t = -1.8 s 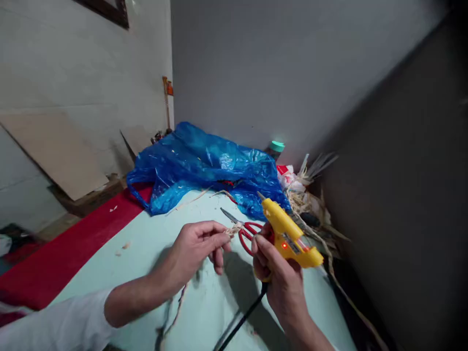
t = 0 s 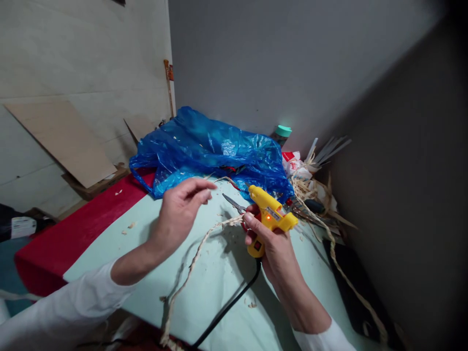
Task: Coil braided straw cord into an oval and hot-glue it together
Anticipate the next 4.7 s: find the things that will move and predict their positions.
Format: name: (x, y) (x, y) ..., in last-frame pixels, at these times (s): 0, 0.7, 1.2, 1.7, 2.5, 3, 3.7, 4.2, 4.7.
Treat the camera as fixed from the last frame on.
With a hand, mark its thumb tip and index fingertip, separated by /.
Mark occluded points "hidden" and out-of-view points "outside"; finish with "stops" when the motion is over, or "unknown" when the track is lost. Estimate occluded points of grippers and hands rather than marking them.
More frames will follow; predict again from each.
yellow hot glue gun: (268, 213) (278, 216) (283, 214) (281, 218) (270, 222) (279, 224) (273, 222) (282, 215) (275, 221)
braided straw cord: (225, 223) (242, 230) (234, 219) (233, 214) (228, 219) (231, 223) (233, 228) (238, 221) (234, 227)
left hand: (212, 190)/(217, 189) (237, 228)/(241, 237) (229, 223)/(239, 232) (234, 219)/(242, 223) (237, 219)/(236, 234) (238, 227)/(241, 236) (230, 229)/(235, 245) (234, 229)/(239, 239) (228, 231)/(232, 241)
right hand: (247, 213)/(251, 207) (262, 220)/(258, 221) (256, 213)/(259, 220) (254, 214)/(244, 215) (245, 220)/(243, 231) (248, 220)/(242, 229) (246, 221)/(240, 218) (253, 213)/(252, 218) (247, 218)/(244, 219)

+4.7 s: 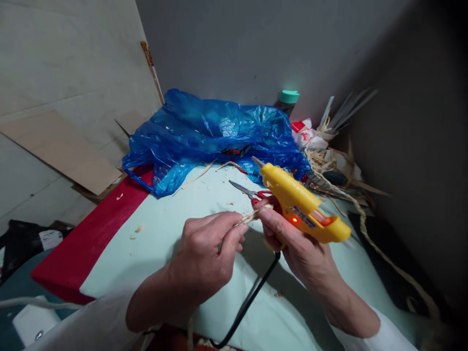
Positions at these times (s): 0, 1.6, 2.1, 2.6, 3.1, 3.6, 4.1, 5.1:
yellow hot glue gun: (297, 206) hidden (314, 228) (311, 226) (310, 226) (311, 229) (307, 230) (303, 236)
braided straw cord: (247, 218) (222, 186) stops
left hand: (241, 224)/(247, 234) (215, 197)/(217, 208) (217, 197)/(220, 205) stops

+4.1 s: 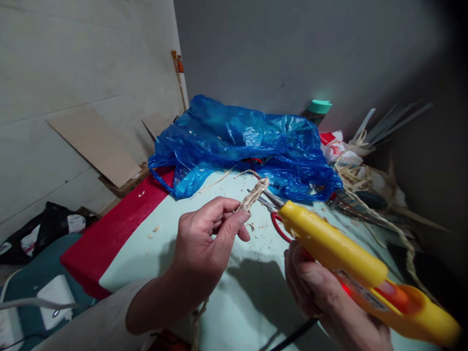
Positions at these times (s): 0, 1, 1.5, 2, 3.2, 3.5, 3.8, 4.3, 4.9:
yellow hot glue gun: (352, 265) (346, 271) (340, 273) (336, 267) (334, 269) (331, 270) (328, 270) (324, 271) (331, 267)
left hand: (244, 213)/(246, 222) (245, 212)/(246, 221) (245, 210)/(245, 220) (238, 212)/(245, 220) (237, 209)/(245, 217) (237, 206)/(244, 214) (235, 206)/(243, 214) (234, 209)/(244, 213) (236, 209)/(243, 219)
right hand: (295, 255)/(307, 299) (291, 263)/(290, 281) (284, 273)/(282, 271) (282, 263)/(285, 269) (280, 270)/(286, 278) unknown

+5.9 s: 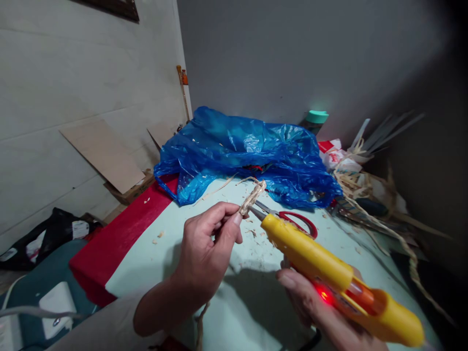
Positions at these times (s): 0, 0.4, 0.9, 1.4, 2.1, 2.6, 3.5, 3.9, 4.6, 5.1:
yellow hot glue gun: (328, 271) (320, 275) (317, 275) (314, 273) (444, 271) (248, 213) (223, 207) stops
braided straw cord: (251, 200) (248, 199) (248, 199) (248, 199) (194, 208) (169, 205) (275, 218) (285, 227) (287, 235) (269, 245)
left hand: (238, 215)/(244, 224) (235, 212)/(242, 221) (236, 213)/(242, 226) (237, 213)/(243, 226) (209, 188)/(213, 193) (187, 178)/(196, 180) (264, 226)/(272, 235) (275, 233)/(281, 251) (275, 242)/(282, 274) (266, 236)/(285, 251)
right hand: (284, 281)/(283, 275) (290, 289)/(281, 270) (278, 285)/(266, 275) (270, 274)/(278, 287) (388, 258)/(373, 247) (240, 225)/(246, 216) (308, 212)/(303, 206) (303, 222)/(306, 217) (311, 242)/(324, 242) (287, 272)/(271, 263)

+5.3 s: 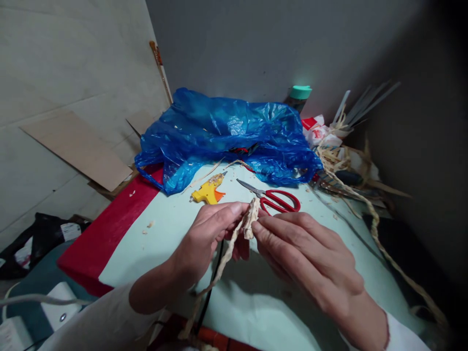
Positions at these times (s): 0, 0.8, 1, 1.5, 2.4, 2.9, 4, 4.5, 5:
braided straw cord: (249, 220) (244, 224) (248, 226) (255, 225) (250, 236) (264, 222) (263, 216) (259, 223) (261, 217)
left hand: (242, 203)/(265, 225) (253, 231)/(254, 206) (255, 234)/(249, 206) (258, 241)/(253, 225) (245, 241)/(256, 243) (226, 208)/(240, 203) (256, 224)/(255, 223) (250, 229)/(251, 237) (237, 214)/(240, 206)
right hand: (265, 244)/(247, 238) (270, 218)/(260, 197) (259, 224)/(249, 210) (267, 216)/(262, 209) (259, 223)/(262, 228) (280, 204)/(274, 207) (281, 204)/(275, 212) (257, 220)/(261, 222) (276, 204)/(274, 206)

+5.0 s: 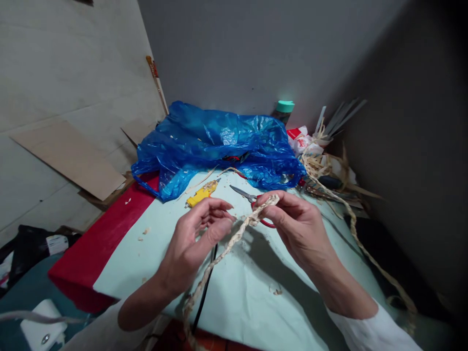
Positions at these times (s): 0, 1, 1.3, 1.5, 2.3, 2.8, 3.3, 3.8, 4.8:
braided straw cord: (250, 218) (247, 213) (249, 215) (243, 218) (233, 222) (224, 220) (214, 224) (208, 213) (228, 219)
left hand: (229, 216)/(231, 209) (228, 226)/(229, 238) (232, 225)/(229, 240) (238, 223)/(238, 240) (237, 213)/(235, 222) (228, 213)/(233, 213) (215, 211)/(219, 212) (210, 205)/(204, 204) (240, 226)/(233, 210)
right hand: (262, 206)/(261, 208) (253, 226)/(258, 219) (253, 228)/(259, 223) (249, 231)/(252, 229) (253, 245)/(242, 222) (244, 243)/(230, 229) (249, 251)/(231, 223) (256, 204)/(254, 210) (250, 229)/(241, 219)

